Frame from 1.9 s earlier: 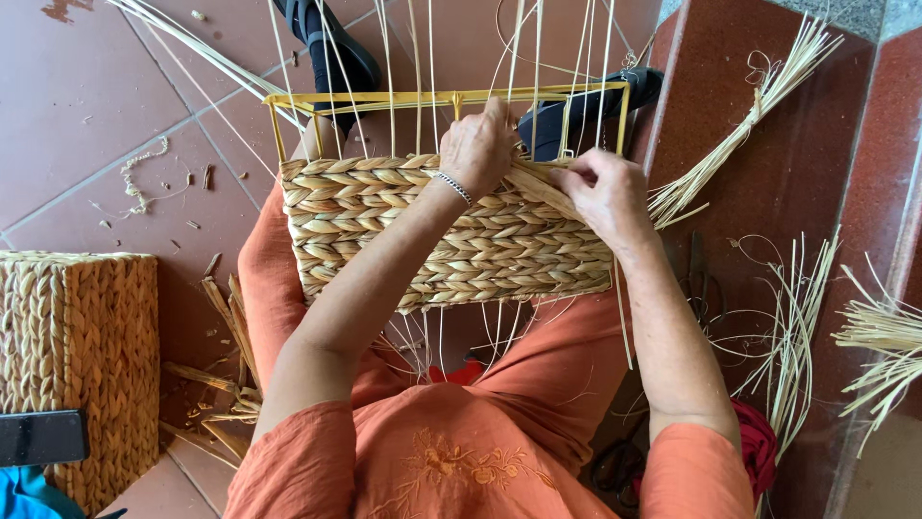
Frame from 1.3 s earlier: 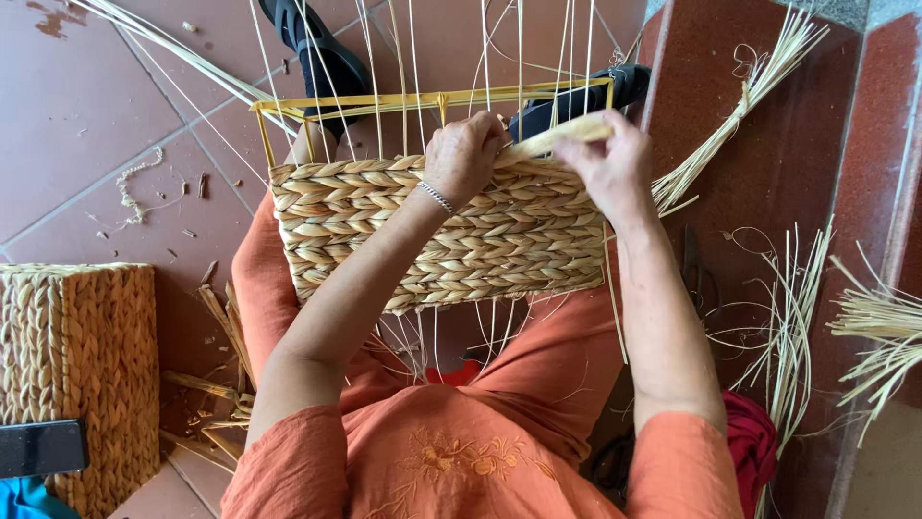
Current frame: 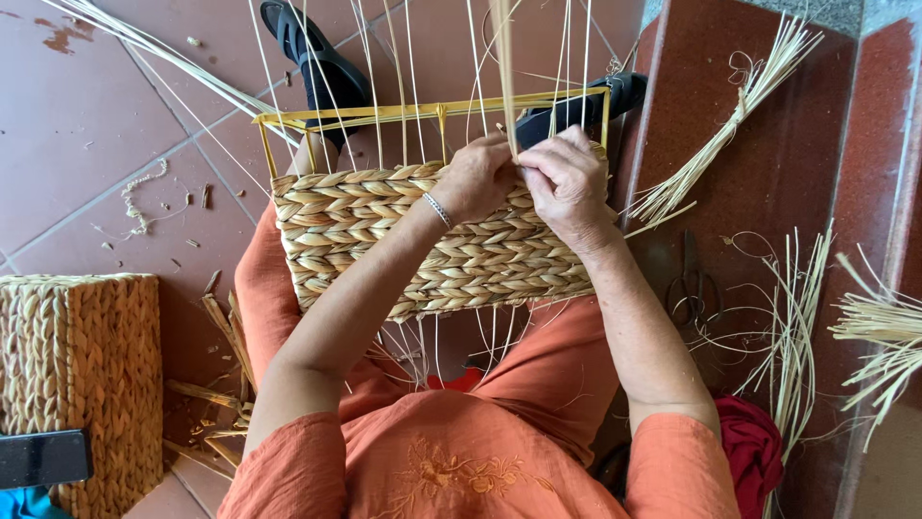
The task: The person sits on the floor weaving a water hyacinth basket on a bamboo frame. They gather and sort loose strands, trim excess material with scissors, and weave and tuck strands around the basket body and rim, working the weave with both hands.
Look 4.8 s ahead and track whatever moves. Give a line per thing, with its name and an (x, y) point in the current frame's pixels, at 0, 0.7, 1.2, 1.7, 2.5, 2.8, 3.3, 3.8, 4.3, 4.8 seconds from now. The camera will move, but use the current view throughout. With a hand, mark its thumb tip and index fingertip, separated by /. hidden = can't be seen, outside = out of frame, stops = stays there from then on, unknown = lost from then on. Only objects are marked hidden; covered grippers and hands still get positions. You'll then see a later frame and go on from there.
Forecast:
left hand: (521, 169)/(528, 155) (515, 153)/(504, 144) (519, 155)/(511, 119) (523, 177)/(544, 161) (507, 139)/(503, 116) (538, 149)/(537, 146) (537, 161)/(533, 151) (541, 148)/(526, 126) (542, 173)/(553, 162) (539, 136)/(531, 128)
right hand: (527, 159)/(524, 159) (531, 169)/(560, 166) (563, 191)/(588, 182) (617, 171)/(624, 174) (570, 130)/(566, 125) (566, 144)/(543, 122) (553, 151)/(590, 148) (582, 174)/(592, 166) (592, 169)/(599, 168) (563, 146)/(565, 126)

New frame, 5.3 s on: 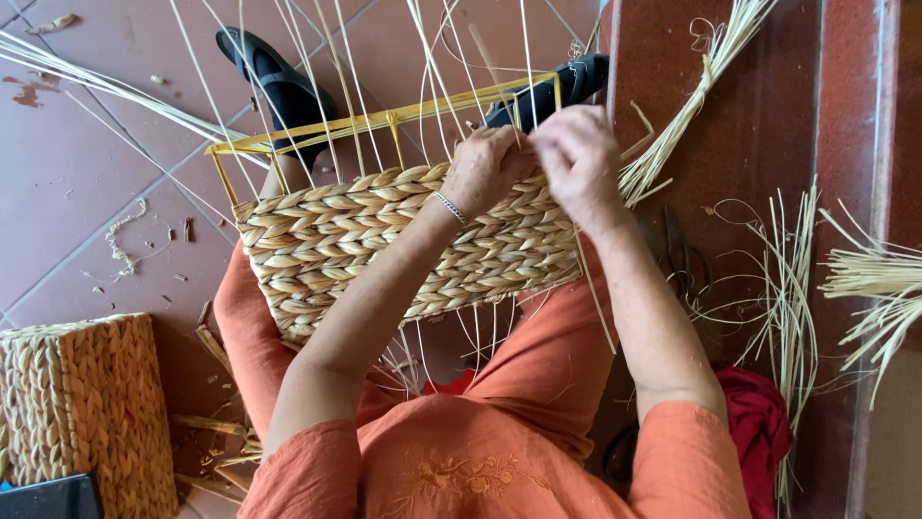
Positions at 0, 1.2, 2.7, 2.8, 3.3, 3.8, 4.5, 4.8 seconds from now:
partly woven basket on yellow frame: (408, 228) (410, 227) (442, 214) (444, 216) (433, 212) (402, 227) stops
long water hyacinth strand: hidden hidden hidden hidden (234, 370) (148, 362) (476, 266) (549, 272)
left hand: (519, 155)/(518, 146) (403, 131)/(403, 97) (164, 289)/(163, 289) (217, 334)/(213, 334) (244, 364)/(234, 379) (164, 363)/(159, 358) (478, 281)/(476, 271) (527, 298)/(509, 304)
right hand: (540, 135)/(538, 140) (608, 150)/(602, 156) (650, 182)/(639, 195) (658, 184)/(655, 194) (645, 202)/(646, 211) (589, 215)/(591, 211) (497, 267)/(488, 257) (614, 221)/(592, 222)

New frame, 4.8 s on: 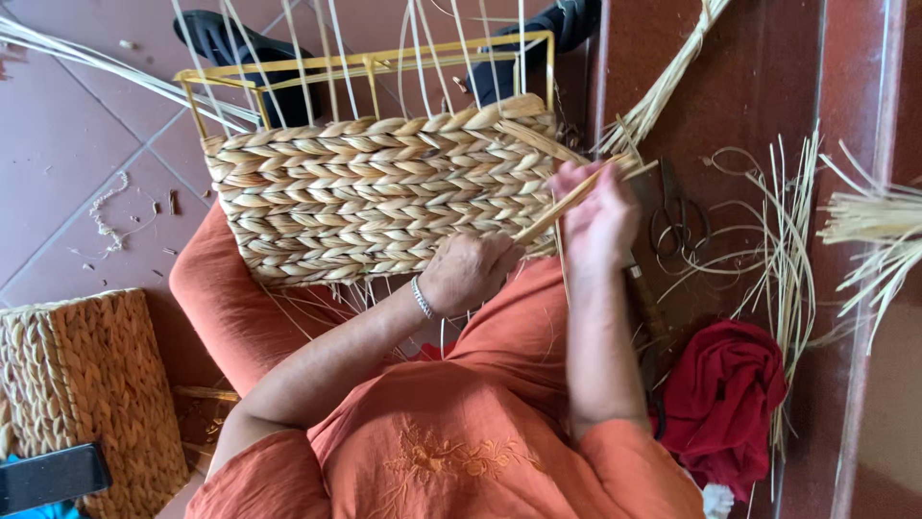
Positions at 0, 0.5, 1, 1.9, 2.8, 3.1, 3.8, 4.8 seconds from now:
long water hyacinth strand: (540, 223) (690, 253) (698, 214) (722, 102) (711, 139) (724, 125) (706, 165) (705, 194)
left hand: (518, 252)/(501, 259) (468, 336)/(472, 335) (469, 133)/(458, 105) (488, 112)/(480, 114) (496, 102)/(513, 104) (511, 122)/(519, 114) (480, 98)/(480, 74) (513, 100)/(506, 99)
right hand: (608, 167)/(584, 169) (921, 136)/(905, 139) unknown

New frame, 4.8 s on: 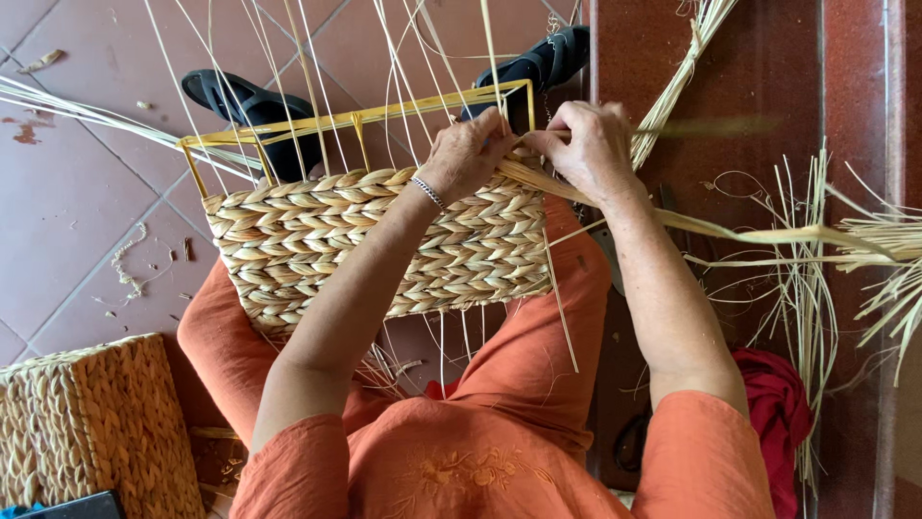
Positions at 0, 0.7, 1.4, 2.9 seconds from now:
partly woven basket on yellow frame: (377, 228) (382, 226) (410, 203) (377, 223)
long water hyacinth strand: (703, 228) (717, 245) stops
left hand: (507, 136)/(500, 136) (324, 207)/(328, 173) (278, 379)/(276, 383) (539, 242)/(526, 259)
right hand: (528, 139)/(553, 139) (580, 147)/(593, 145) (621, 134)/(628, 123) (607, 158)/(576, 169)

